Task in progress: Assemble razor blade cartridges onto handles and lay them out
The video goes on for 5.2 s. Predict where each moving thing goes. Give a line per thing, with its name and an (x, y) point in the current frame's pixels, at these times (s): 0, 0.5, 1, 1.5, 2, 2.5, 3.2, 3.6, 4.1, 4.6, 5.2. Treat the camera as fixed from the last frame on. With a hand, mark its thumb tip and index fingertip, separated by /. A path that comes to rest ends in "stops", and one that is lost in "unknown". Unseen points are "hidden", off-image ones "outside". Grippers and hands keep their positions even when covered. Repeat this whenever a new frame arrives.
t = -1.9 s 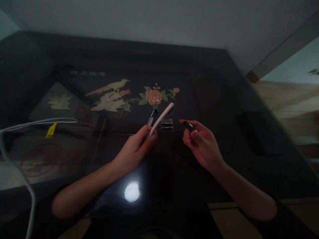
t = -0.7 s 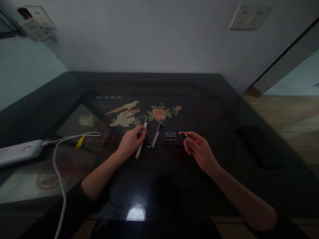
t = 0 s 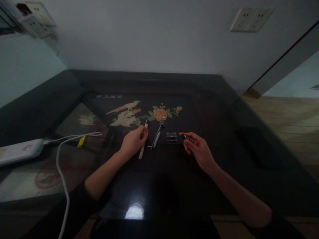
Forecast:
dark razor blade cartridge: (184, 137) (179, 139) (176, 133) (172, 128) (172, 129) (171, 132) (170, 133) (171, 133) (172, 133) (172, 132) hidden
left hand: (147, 134)/(148, 133) (155, 136)/(158, 134) (172, 137)/(175, 135) (171, 129)/(172, 127) (171, 129)/(171, 128) (165, 131)/(168, 130) (167, 135)/(168, 132) (170, 142)/(170, 132) (171, 142)/(170, 134) (170, 143)/(170, 133) (169, 135)/(169, 135)
right hand: (182, 139)/(180, 135) (176, 143)/(177, 140) (167, 135)/(171, 135) (173, 126)/(175, 130) (173, 128)/(174, 132) (175, 132)/(176, 134) (174, 133)/(174, 135) (174, 132)/(174, 135) (174, 132)/(173, 135) (175, 132)/(174, 132) (173, 143)/(171, 133)

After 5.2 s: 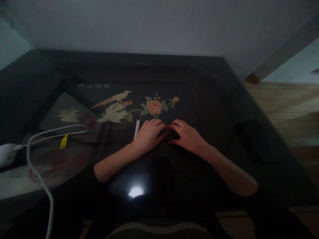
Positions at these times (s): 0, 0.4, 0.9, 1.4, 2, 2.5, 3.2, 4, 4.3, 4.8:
dark razor blade cartridge: (169, 135) (170, 135) (170, 135) (171, 135) (171, 134) (171, 135) (170, 134) (177, 130) (181, 135) (185, 140)
left hand: (165, 133)/(165, 132) (165, 134)/(165, 134) (166, 134)/(164, 133) (166, 135)/(165, 133) (166, 135)/(165, 134) (166, 134)/(165, 134) (170, 135)/(168, 135) (169, 130)/(182, 130) (171, 141)/(183, 136) (168, 143)/(185, 139)
right hand: (169, 141)/(166, 130) (169, 141)/(167, 131) (168, 141)/(167, 130) (168, 141)/(167, 130) (169, 141)/(168, 131) (168, 141)/(167, 131) (170, 137)/(166, 134) (174, 133)/(175, 130) (174, 139)/(174, 135) (173, 141)/(173, 137)

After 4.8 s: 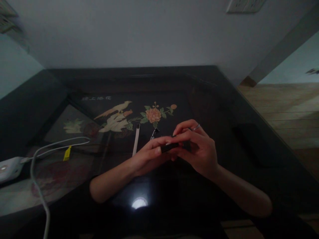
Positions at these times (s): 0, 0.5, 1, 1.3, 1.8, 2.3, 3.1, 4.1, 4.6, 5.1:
silver and black razor handle: (152, 137) (152, 137) (152, 137) (138, 146) (139, 145) (158, 146) (162, 143) (158, 144) stops
dark razor blade cartridge: (169, 146) (141, 144) (141, 145) (140, 143) (138, 142) (140, 144) (158, 149) (158, 152) stops
left hand: (162, 150)/(179, 145) (144, 152)/(143, 138) (142, 152)/(141, 138) (141, 150)/(140, 138) (140, 148)/(139, 135) (145, 150)/(142, 136) (159, 159)/(159, 142) (160, 162)/(161, 144) stops
right hand: (168, 147)/(168, 144) (163, 140)/(162, 142) (155, 145)/(155, 146) (148, 141)/(150, 139) (148, 138)/(146, 136) (168, 141)/(177, 131) (173, 150)/(168, 148) (172, 155)/(165, 151) stops

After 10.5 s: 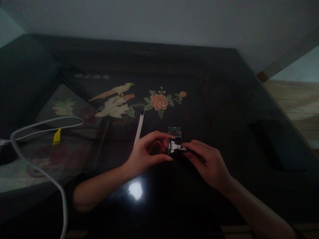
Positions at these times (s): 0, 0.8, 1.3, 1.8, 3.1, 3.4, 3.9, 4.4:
silver and black razor handle: (187, 150) (191, 149) (213, 134) (208, 138) (209, 138) (209, 138) (209, 135) (210, 131)
dark razor blade cartridge: (169, 147) (172, 147) (202, 115) (201, 121) stops
left hand: (174, 162)/(173, 140) (175, 162)/(172, 140) (174, 156)/(177, 143) (173, 156)/(178, 150) (175, 158)/(180, 156) (169, 145)/(174, 143) (165, 134)/(169, 134) (171, 132)/(173, 128)
right hand: (184, 151)/(177, 148) (185, 149)/(182, 146) (208, 127)/(208, 123) (205, 131)/(208, 128) (206, 131)/(207, 129) (204, 131)/(207, 129) (194, 132)/(189, 132) (181, 131)/(177, 129)

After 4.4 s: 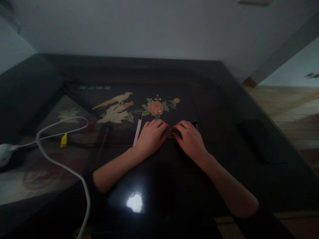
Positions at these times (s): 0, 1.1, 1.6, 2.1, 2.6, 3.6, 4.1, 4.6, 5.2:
dark razor blade cartridge: (169, 129) (170, 133) (170, 132) (173, 127) (174, 129) (177, 130) (169, 135) stops
left hand: (166, 133)/(168, 130) (166, 136)/(168, 132) (168, 135)/(168, 134) (169, 130)/(172, 121) (171, 136)/(174, 124) (174, 127)/(180, 136) (168, 143)/(169, 131) (168, 145)/(169, 134) (168, 145)/(168, 134)
right hand: (175, 132)/(172, 130) (176, 135)/(171, 135) (172, 134)/(171, 135) (176, 129)/(177, 129) (173, 131)/(177, 133) (180, 129)/(181, 132) (173, 135)/(172, 137) (171, 137)/(171, 138) (171, 136)/(171, 135)

